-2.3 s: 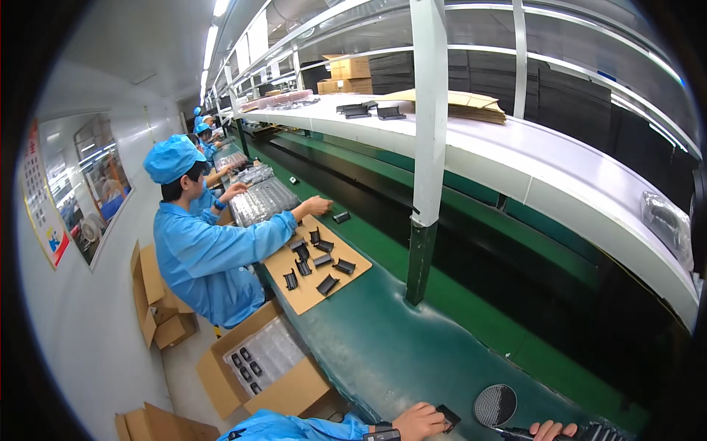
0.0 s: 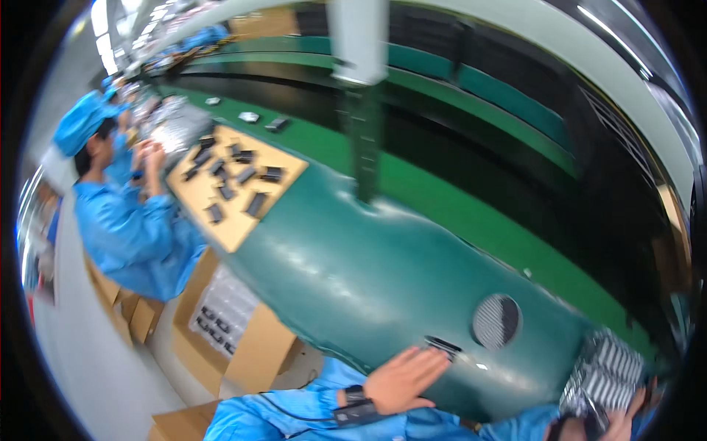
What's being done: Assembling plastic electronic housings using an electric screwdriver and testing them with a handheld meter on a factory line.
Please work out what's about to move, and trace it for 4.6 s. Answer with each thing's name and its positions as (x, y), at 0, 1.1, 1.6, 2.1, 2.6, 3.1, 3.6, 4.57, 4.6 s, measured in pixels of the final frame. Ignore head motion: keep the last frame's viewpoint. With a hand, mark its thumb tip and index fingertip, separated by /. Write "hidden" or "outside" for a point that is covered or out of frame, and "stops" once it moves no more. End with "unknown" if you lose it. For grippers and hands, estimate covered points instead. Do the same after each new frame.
dark electric screwdriver: (594, 428) (543, 303) (538, 299) (539, 300) (518, 310) (516, 308) (514, 309) (529, 305) (529, 305)
black plastic housing: (442, 349) (475, 318) stops
thin metal screwdriver bit: hidden (512, 286) (508, 285) (507, 288) (492, 296) (493, 295) (492, 296) (504, 294) (505, 294)
left hand: (431, 404)/(446, 361) (465, 350)/(477, 323) (472, 335)/(482, 316) (470, 339)/(481, 317) stops

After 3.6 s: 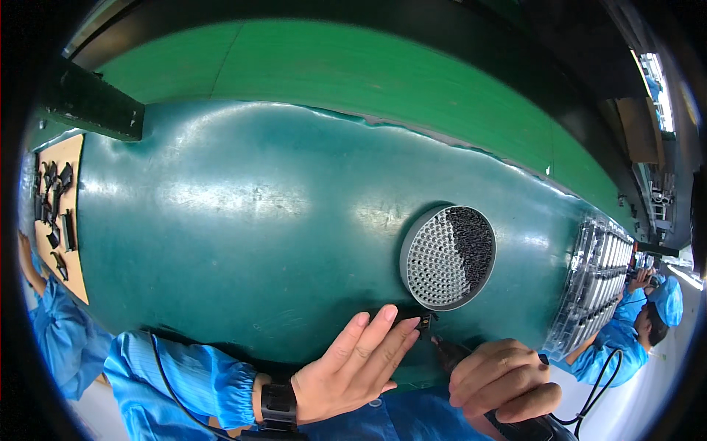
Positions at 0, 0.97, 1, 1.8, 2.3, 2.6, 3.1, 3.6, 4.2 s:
dark electric screwdriver: (506, 406) (550, 357) (551, 357) (525, 402) (499, 399) (492, 392) (534, 410) (526, 380) outside
black plastic housing: (402, 323) (410, 314) (409, 314) (395, 324) (396, 321) (394, 320) (400, 328) (394, 325) (374, 391)
thin metal screwdriver bit: (432, 337) (470, 297) (471, 298) (446, 330) (419, 328) (413, 323) (437, 348) (440, 319) (433, 407)
left hand: (392, 384)/(401, 334) (396, 378)/(408, 328) (396, 377)/(407, 327) (381, 388)/(396, 338) (383, 384)/(398, 336) (382, 380)/(398, 330) (385, 393)/(402, 344) (379, 387)/(396, 337) (353, 422)/(351, 376)
right hand: (474, 431)/(512, 407) (568, 423)/(581, 360) (573, 435)/(588, 358) outside/(561, 420) outside/(519, 423) outside/(503, 404) (524, 434)/(546, 402) outside/(545, 372) unknown

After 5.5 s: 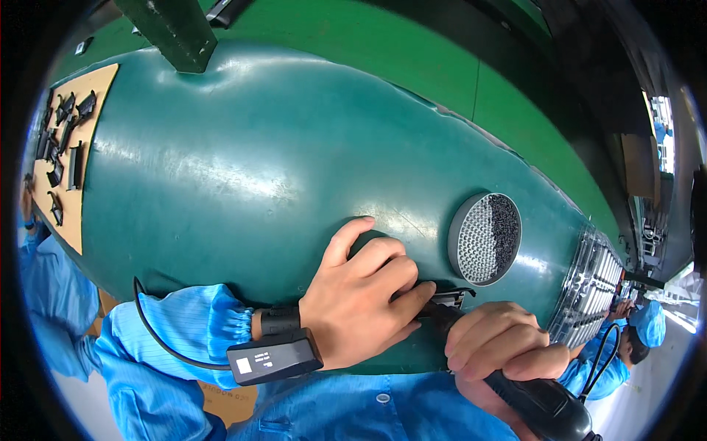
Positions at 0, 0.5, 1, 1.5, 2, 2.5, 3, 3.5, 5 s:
dark electric screwdriver: (513, 375) (598, 377) (600, 301) (602, 305) (532, 370) (502, 374) (495, 379) hidden hidden
black plastic housing: (436, 301) (476, 312) (478, 285) (474, 289) (445, 296) (435, 298) (438, 298) (536, 388) (450, 62)
black plastic housing: (225, 10) (225, 10) (225, 10) (225, 10) (225, 10) (225, 10) (225, 10) (225, 10) (399, 26)
thin metal screwdriver bit: hidden (529, 325) (536, 256) (535, 260) (450, 316) (417, 315) (533, 392) (618, 433) hidden
left hand: (407, 327)/(430, 293) (439, 339)/(467, 303) (448, 312)/(467, 275) (442, 317)/(463, 278) (409, 320)/(436, 283) (399, 320)/(425, 285) (400, 321)/(427, 285) (502, 408)/(548, 371) (644, 71)/(610, 14)
right hand: (484, 388)/(515, 366) (609, 406)/(614, 369) (624, 357)/(614, 283) (618, 368)/(607, 285) outside/(561, 381) outside/(515, 387) outside/(491, 390) unknown

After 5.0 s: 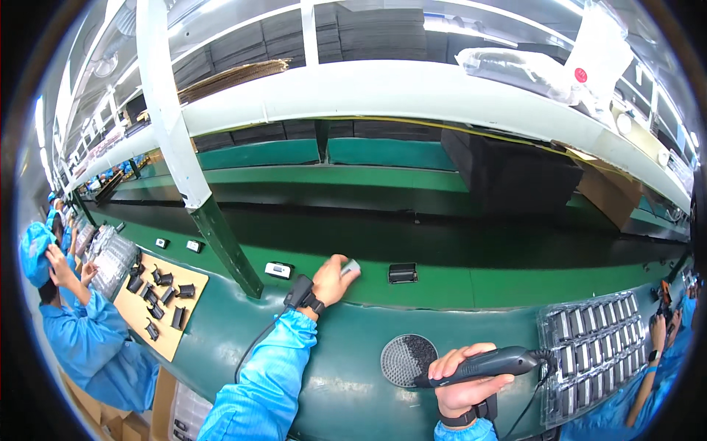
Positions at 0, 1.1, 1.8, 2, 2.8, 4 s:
dark electric screwdriver: (484, 367) (522, 335) (554, 333) (548, 332) (480, 323) (478, 390)
black plastic housing: (349, 269) (394, 363) (435, 380) (431, 383) (383, 369) hidden
thin metal screwdriver bit: hidden hidden hidden hidden (429, 323) (436, 355)
left hand: (356, 270)/(345, 260) (420, 366)/(426, 360) (456, 393)/(460, 384) (450, 392)/(458, 384) (376, 367)/(385, 361) (433, 356)/(447, 352)
right hand: (516, 378)/(469, 351) (541, 353)/(498, 326) (566, 348)/(533, 319) (561, 349)/(528, 317) (510, 339)/(486, 307) (504, 415)/(499, 384)

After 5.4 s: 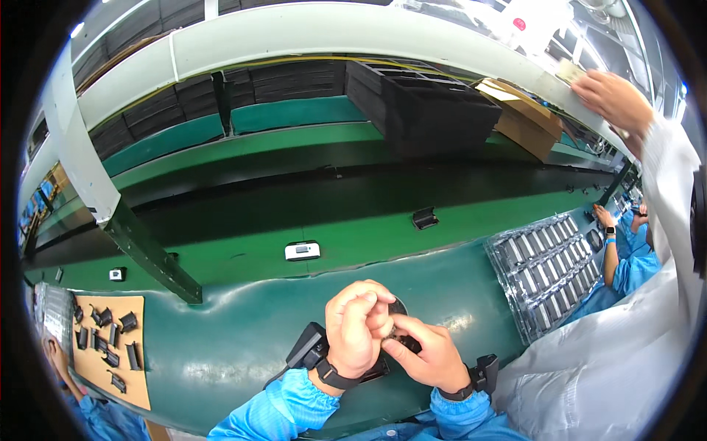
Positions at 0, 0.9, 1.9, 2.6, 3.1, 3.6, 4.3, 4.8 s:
dark electric screwdriver: (407, 340) hidden hidden (444, 327) (454, 342) (531, 328) (542, 313) hidden
thin metal screwdriver bit: hidden hidden hidden (292, 267) (283, 251) (300, 278) (300, 290) (288, 358)
left hand: (370, 294)/(385, 298) (464, 299)/(472, 289) (446, 308)/(451, 300) (265, 242)/(288, 258) (255, 226)/(277, 241) (271, 253)/(296, 267) (278, 270)/(294, 281) (276, 347)/(289, 353)
right hand: (386, 343)/(389, 320) (452, 314)/(455, 301) (443, 314)/(437, 307) (443, 331)/(444, 317) (443, 354)/(455, 334) (516, 348)/(519, 328) (533, 332)/(547, 315) (342, 403)/(347, 394)

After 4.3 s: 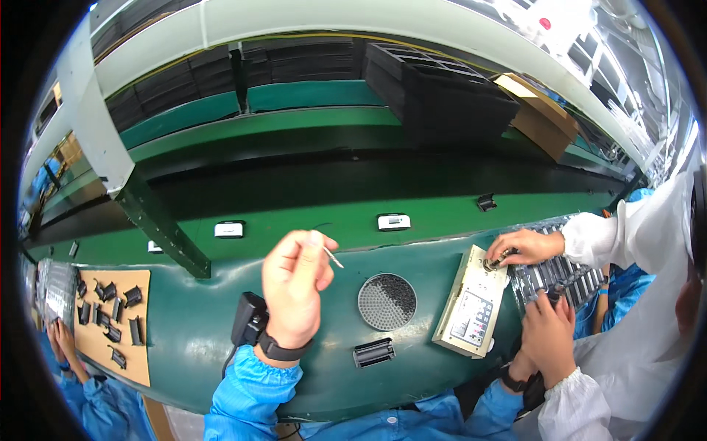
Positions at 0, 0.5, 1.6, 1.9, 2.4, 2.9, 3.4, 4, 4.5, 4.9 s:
dark electric screwdriver: (551, 303) hidden hidden hidden hidden hidden hidden (578, 221) stops
thin metal screwdriver bit: (333, 257) (303, 333) (316, 326) (309, 324) hidden hidden hidden hidden hidden hidden
left hand: (311, 235)/(326, 248) (291, 321)/(304, 328) (294, 319)/(304, 302) (294, 324)/(303, 313) (273, 308)/(280, 314) (277, 294)/(284, 301) (301, 283)/(312, 272) (326, 310)/(334, 310) (320, 326)/(326, 319) (306, 330)/(323, 323)
right hand: (541, 322)/(555, 306) (354, 381)/(361, 372) (318, 329)/(325, 318) (315, 330)/(322, 319) (313, 333)/(319, 320) (311, 318)/(317, 308) (330, 302)/(325, 292) (354, 315)/(347, 305) (329, 325)/(328, 319) (329, 323)/(326, 325)

